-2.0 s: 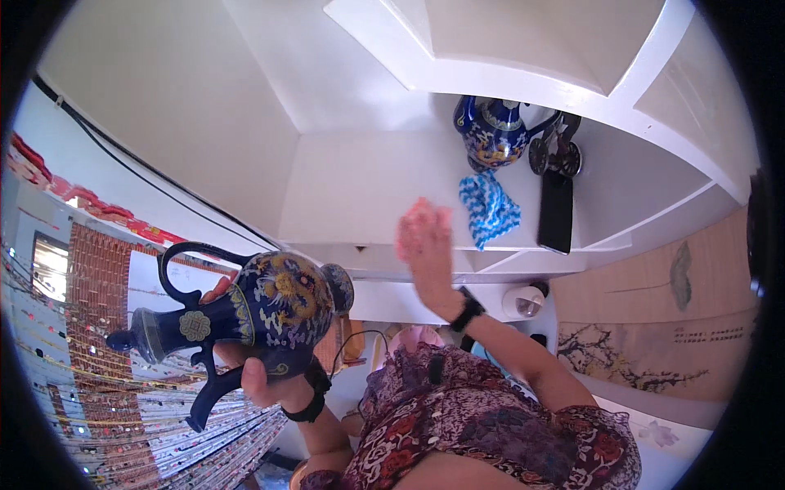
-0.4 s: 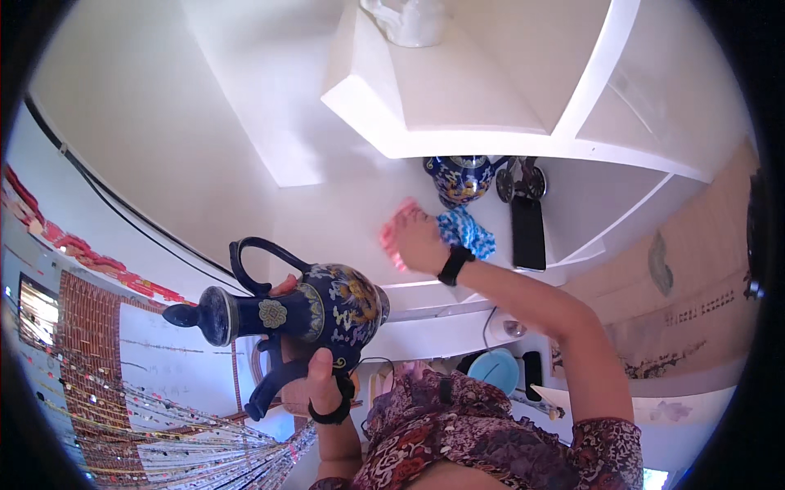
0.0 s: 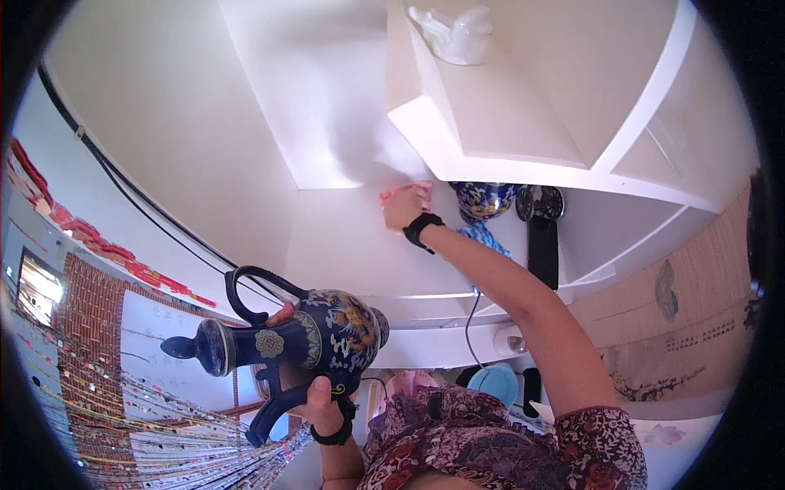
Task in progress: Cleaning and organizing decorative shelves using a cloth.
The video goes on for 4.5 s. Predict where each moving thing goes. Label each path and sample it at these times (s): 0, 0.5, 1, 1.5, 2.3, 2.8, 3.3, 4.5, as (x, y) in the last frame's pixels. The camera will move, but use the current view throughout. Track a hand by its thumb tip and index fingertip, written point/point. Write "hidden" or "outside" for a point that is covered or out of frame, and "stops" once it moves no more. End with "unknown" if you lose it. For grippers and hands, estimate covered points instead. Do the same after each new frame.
pink cleaning cloth: (405, 196) (377, 217) (353, 103) (371, 99) (272, 101) (317, 141) (375, 167) (390, 193)
right hand: (392, 199)/(396, 195) (369, 244)/(366, 232) (363, 116)/(353, 85) (367, 119)/(367, 94) (284, 101)/(276, 92) (326, 137)/(321, 133) (388, 148)/(385, 142) (380, 200)/(379, 204)

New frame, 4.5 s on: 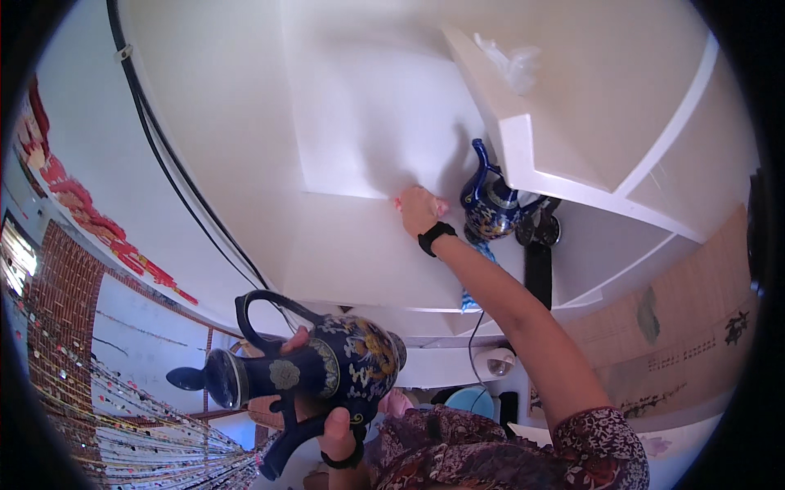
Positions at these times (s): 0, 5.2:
pink cleaning cloth: (417, 203) (341, 200)
right hand: (406, 209)/(404, 213) (335, 228)/(332, 210)

